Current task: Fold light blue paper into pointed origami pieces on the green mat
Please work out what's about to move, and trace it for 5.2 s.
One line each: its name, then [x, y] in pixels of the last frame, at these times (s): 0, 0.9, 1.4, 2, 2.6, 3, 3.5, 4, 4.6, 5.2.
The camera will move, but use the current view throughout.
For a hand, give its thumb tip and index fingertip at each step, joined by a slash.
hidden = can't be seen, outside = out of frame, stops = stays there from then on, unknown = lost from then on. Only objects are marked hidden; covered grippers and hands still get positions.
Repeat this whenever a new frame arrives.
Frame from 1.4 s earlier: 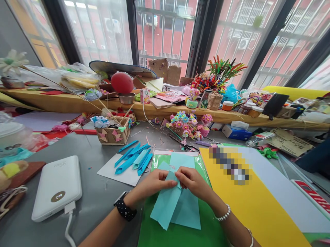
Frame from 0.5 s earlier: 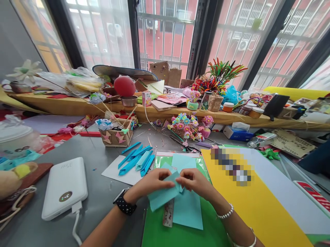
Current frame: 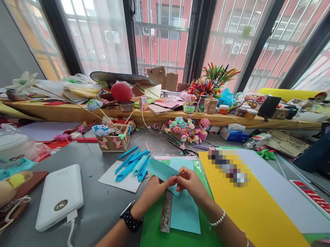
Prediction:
light blue folded origami paper: [163, 173] [169, 164] [172, 164] [175, 165] [171, 166] [170, 166] [171, 166] [168, 168] [163, 166] [163, 166]
right hand: [174, 174]/[177, 177] [179, 171]/[178, 168] [175, 179]/[171, 177] [174, 177]/[175, 180] [174, 176]/[179, 170] [174, 174]/[178, 180] [174, 177]/[178, 182] [174, 176]/[177, 183] [171, 181]/[171, 187] [171, 180]/[173, 188]

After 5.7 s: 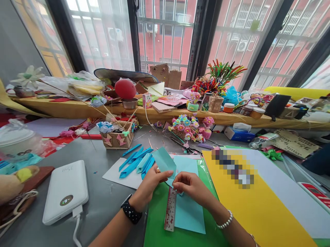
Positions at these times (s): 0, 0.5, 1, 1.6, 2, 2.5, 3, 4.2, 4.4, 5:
light blue folded origami paper: [165, 163] [167, 165] [169, 167] [169, 167] [179, 180] [178, 184] [178, 183] [176, 187] stops
left hand: [174, 172]/[165, 173] [177, 175]/[173, 170] [176, 180]/[172, 169] [176, 180]/[174, 172] [183, 195]/[184, 177] [179, 175]/[177, 180] [177, 173]/[168, 184] [176, 171]/[176, 172] stops
right hand: [173, 184]/[175, 186] [174, 179]/[177, 186] [175, 181]/[179, 185] [177, 176]/[177, 186] [184, 169]/[185, 176] [182, 171]/[182, 170] [183, 171]/[185, 164] [182, 174]/[179, 173] [181, 174]/[180, 173] [183, 177]/[178, 173]

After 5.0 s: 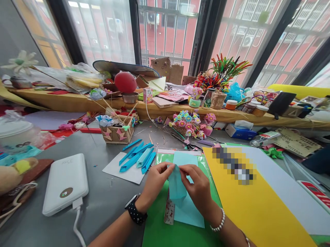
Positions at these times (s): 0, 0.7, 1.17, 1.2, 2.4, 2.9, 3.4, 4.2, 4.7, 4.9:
light blue folded origami paper: [177, 185] [176, 186] [175, 185] [175, 186] [174, 185] [174, 190] [174, 193] [176, 161] [174, 158] [173, 157]
left hand: [176, 165]/[177, 170] [175, 165]/[176, 169] [176, 166]/[176, 169] [176, 166]/[176, 169] [178, 172]/[172, 164] [180, 177]/[175, 169] [180, 177]/[174, 169] [168, 156]/[167, 156] [176, 167]/[176, 171] [176, 166]/[174, 170]
right hand: [183, 172]/[178, 169] [181, 176]/[174, 173] [179, 169]/[180, 176] [179, 170]/[180, 177] [180, 171]/[181, 176] [179, 171]/[183, 178] [178, 171]/[184, 183] [188, 161]/[188, 166] [182, 165]/[180, 170] [181, 166]/[178, 172]

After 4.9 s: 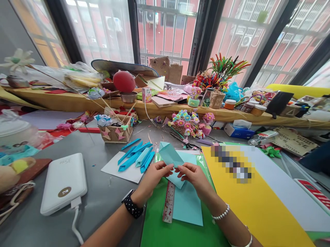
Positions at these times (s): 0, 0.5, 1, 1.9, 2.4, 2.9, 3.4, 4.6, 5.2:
light blue folded origami paper: [172, 156] [172, 156] [174, 156] [177, 157] [176, 158] [173, 158] [174, 158] [186, 175] [182, 157]
left hand: [174, 165]/[173, 169] [174, 165]/[171, 169] [175, 166]/[175, 164] [177, 167]/[171, 157] [179, 173]/[172, 158] [179, 170]/[172, 160] [181, 174]/[178, 169] [173, 172]/[176, 172] [175, 168]/[173, 177]
right hand: [179, 165]/[177, 171] [178, 166]/[178, 175] [181, 169]/[175, 167] [179, 168]/[178, 170] [178, 168]/[178, 169] [178, 168]/[182, 165] [178, 167]/[183, 175] [180, 172]/[176, 172] [178, 167]/[178, 171]

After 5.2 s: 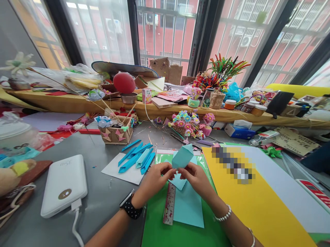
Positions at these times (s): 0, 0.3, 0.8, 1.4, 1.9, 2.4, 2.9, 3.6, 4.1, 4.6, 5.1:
light blue folded origami paper: [182, 158] [181, 157] [174, 159] [172, 168] [171, 161] [172, 166] [176, 169] [176, 170] stops
left hand: [176, 169]/[174, 178] [178, 169]/[174, 179] [178, 170]/[175, 176] [180, 175]/[181, 171] [176, 167]/[175, 169] [167, 161]/[165, 159] [173, 167]/[175, 163] [171, 165]/[175, 164] [173, 168]/[174, 166] stops
right hand: [179, 169]/[179, 173] [180, 166]/[181, 174] [179, 169]/[180, 175] [182, 166]/[184, 175] [181, 167]/[182, 173] [183, 168]/[183, 172] [184, 166]/[180, 163] [186, 166]/[180, 165] [183, 166]/[179, 165] [182, 168]/[179, 168] [181, 168]/[179, 170]

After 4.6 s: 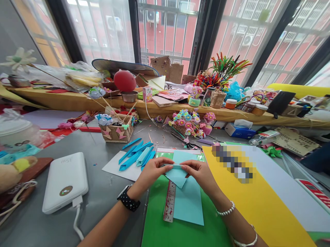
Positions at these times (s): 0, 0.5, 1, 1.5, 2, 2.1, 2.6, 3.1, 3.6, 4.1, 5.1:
light blue folded origami paper: [176, 171] [176, 171] [177, 175] [178, 178] [176, 176] [176, 176] [176, 176] [176, 174] stops
left hand: [174, 167]/[174, 165] [174, 167]/[175, 166] [176, 171]/[177, 172] [175, 170]/[178, 173] [175, 168]/[176, 170] [174, 167]/[176, 169] [172, 169]/[175, 171] [171, 170]/[175, 167] [171, 168]/[173, 167] [170, 167]/[173, 166] [171, 169]/[173, 169]
right hand: [182, 166]/[179, 166] [182, 167]/[179, 168] [178, 170]/[177, 173] [179, 169]/[180, 175] [180, 169]/[180, 173] [181, 168]/[181, 173] [179, 170]/[178, 173] [181, 169]/[178, 170] [184, 166]/[182, 169] [184, 164]/[183, 167] [182, 167]/[182, 171]

